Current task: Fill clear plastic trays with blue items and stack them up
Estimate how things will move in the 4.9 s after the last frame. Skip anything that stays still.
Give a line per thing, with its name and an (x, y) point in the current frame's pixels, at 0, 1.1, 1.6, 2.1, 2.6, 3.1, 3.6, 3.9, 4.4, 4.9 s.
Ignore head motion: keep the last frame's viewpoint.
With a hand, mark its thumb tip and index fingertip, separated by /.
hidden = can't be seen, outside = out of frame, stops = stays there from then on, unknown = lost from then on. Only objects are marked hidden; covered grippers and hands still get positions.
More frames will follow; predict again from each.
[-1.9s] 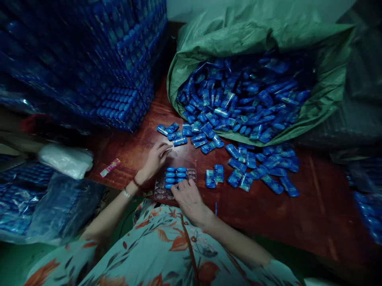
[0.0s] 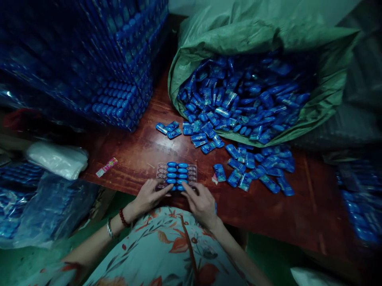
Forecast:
small blue packet: (174, 133) (154, 164) (166, 198) (167, 189) (163, 193) stops
small blue packet: (219, 172) (185, 196) (179, 196) (178, 190) (175, 194) stops
small blue packet: (162, 128) (162, 128) (162, 128) (162, 128) (162, 128) (159, 146) (157, 166) (160, 165) (159, 164) (160, 162)
small blue packet: hidden hidden hidden hidden (198, 138) (201, 154) (196, 170) (194, 168) (191, 166) (190, 169)
left hand: (163, 190)/(171, 184) (149, 167)/(152, 159) (158, 207)/(163, 197) (165, 202)/(170, 198) (157, 142)/(158, 133) (157, 147)/(158, 144) (157, 171)/(157, 161) (154, 169)/(161, 162) (149, 168)/(160, 163) (158, 161)/(163, 158)
right hand: (189, 189)/(185, 179) (191, 200)/(184, 196) (186, 199)/(177, 196) (180, 198)/(173, 194) (201, 145)/(199, 137) (200, 155)/(199, 151) (194, 175)/(194, 166) (194, 170)/(198, 166) (196, 166)/(192, 167) (194, 161)/(194, 158)

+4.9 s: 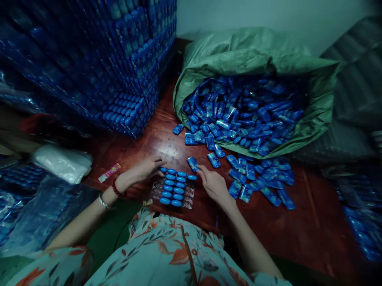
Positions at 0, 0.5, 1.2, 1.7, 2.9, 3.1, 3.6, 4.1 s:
small blue packet: (193, 164) (209, 170) (192, 183) stops
small blue packet: (190, 141) (191, 141) (159, 175) stops
small blue packet: (214, 160) (214, 160) (214, 160) (214, 160) (212, 181) (205, 196) (190, 188) (191, 189)
small blue packet: hidden hidden (208, 146) (208, 146) (202, 153) (174, 146) (150, 185) (158, 180)
bunch of blue packets: hidden hidden (257, 179) (257, 179) (257, 179) (257, 179) (257, 179) (265, 178)
left hand: (161, 167)/(166, 165) (186, 140)/(192, 141) (152, 182)/(159, 173) (159, 183)/(167, 177) (199, 148)/(203, 148) (174, 149)/(173, 143) (151, 186)/(149, 182) (153, 181)/(160, 177)
right hand: (197, 170)/(196, 166) (211, 173)/(211, 169) (199, 187)/(190, 183) (190, 187)/(188, 179) (214, 186)/(214, 182) (206, 200)/(203, 194) (194, 191)/(186, 188) (286, 176)/(292, 176)

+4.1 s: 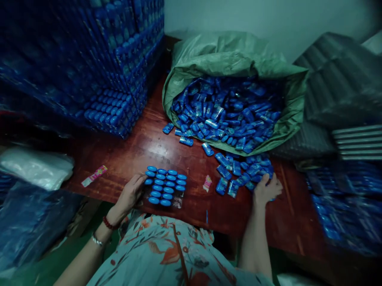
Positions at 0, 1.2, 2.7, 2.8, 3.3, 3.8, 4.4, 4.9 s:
small blue packet: hidden (153, 149) (136, 158) (129, 177) (148, 196) (149, 191) stops
small blue packet: hidden (183, 167) (194, 194) (194, 196) (185, 198) (183, 193) stops
small blue packet: hidden hidden (168, 150) (168, 150) (168, 150) (168, 150) (169, 145) (126, 195)
small blue packet: hidden hidden (185, 168) (185, 168) (185, 168) (185, 168) (195, 162) (187, 201)
bunch of blue packets: (251, 175) (182, 146) stops
left hand: (143, 183)/(151, 178) (145, 192)/(154, 183) (140, 161)/(140, 158) (131, 177)/(129, 175) (142, 197)/(150, 190) (144, 195)/(146, 187) (168, 150)/(170, 143) (124, 199)/(117, 192)
right hand: (268, 173)/(273, 172) (183, 163)/(179, 158) (201, 193)/(199, 185) (196, 199)/(194, 192) (193, 203)/(184, 200) (188, 197)/(184, 190) (192, 167)/(192, 160) (193, 207)/(184, 200)

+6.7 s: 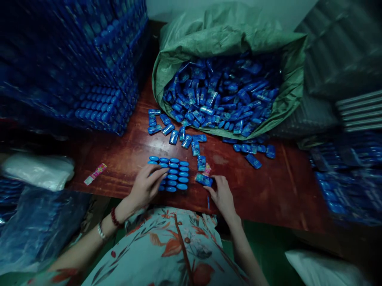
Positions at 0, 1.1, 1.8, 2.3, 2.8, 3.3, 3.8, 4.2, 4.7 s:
clear plastic tray: (169, 175) (169, 175) (169, 175) (169, 175) (169, 169) (137, 153) (84, 101) stops
small blue packet: (204, 180) (185, 194) (182, 193) (180, 190) hidden hidden hidden hidden hidden
small blue packet: (202, 163) (182, 166) (145, 190) (147, 187) hidden hidden hidden hidden hidden
bunch of blue packets: (180, 136) (180, 136) (180, 136) (180, 136) (180, 136) (180, 136) (180, 136) (182, 137) (192, 141)
left hand: (163, 176)/(170, 170) (175, 169)/(186, 159) (139, 196)/(144, 186) (145, 194)/(152, 183) (153, 165)/(148, 155) unknown
right hand: (207, 183)/(210, 177) (191, 198)/(183, 192) (194, 197)/(180, 192) (184, 194)/(176, 187) (173, 169)/(173, 154) (145, 140)/(143, 123) (131, 107)/(128, 105) (152, 133)/(150, 122) (189, 145)/(186, 138)

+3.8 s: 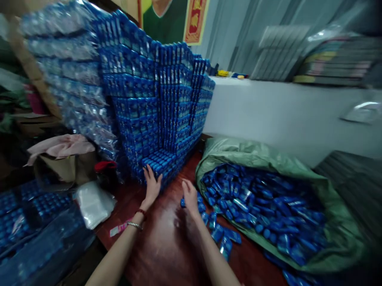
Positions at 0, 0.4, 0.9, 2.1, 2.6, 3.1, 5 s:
bunch of blue packets: (209, 221) (213, 224) (226, 235) (270, 245) (270, 245) (270, 245) hidden
heap of blue packets: hidden hidden (251, 196) (251, 192) (246, 207) (240, 219) (232, 237)
left hand: (162, 173)/(146, 164) (186, 201)/(186, 188) (198, 190)/(199, 184) (229, 164)/(226, 164) (244, 183)/(241, 185) (246, 215)/(243, 200) (198, 233)/(197, 216)
right hand: (184, 180)/(180, 177) (185, 204)/(187, 193) (221, 238)/(217, 226) (289, 178)/(286, 179) (261, 185)/(258, 184) (250, 196)/(249, 198) outside

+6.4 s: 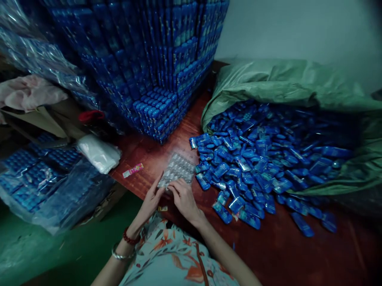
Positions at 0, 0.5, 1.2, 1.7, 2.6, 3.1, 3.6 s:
stack of clear trays: (177, 172) (173, 169) (172, 167) (163, 173) (164, 168) (160, 172) (162, 170)
clear plastic tray: hidden hidden hidden (183, 128) (175, 125) stops
left hand: (164, 186)/(162, 173) (158, 176)/(158, 169) (168, 177)/(159, 164) (155, 179)/(149, 169) (164, 181)/(154, 166) (155, 176)/(146, 167) (160, 177)/(150, 166)
right hand: (169, 186)/(164, 191) (168, 191)/(168, 191) (173, 178)/(171, 182) (188, 144)/(186, 144) (166, 185)/(165, 189) (188, 147)/(184, 148) (159, 186)/(164, 187)

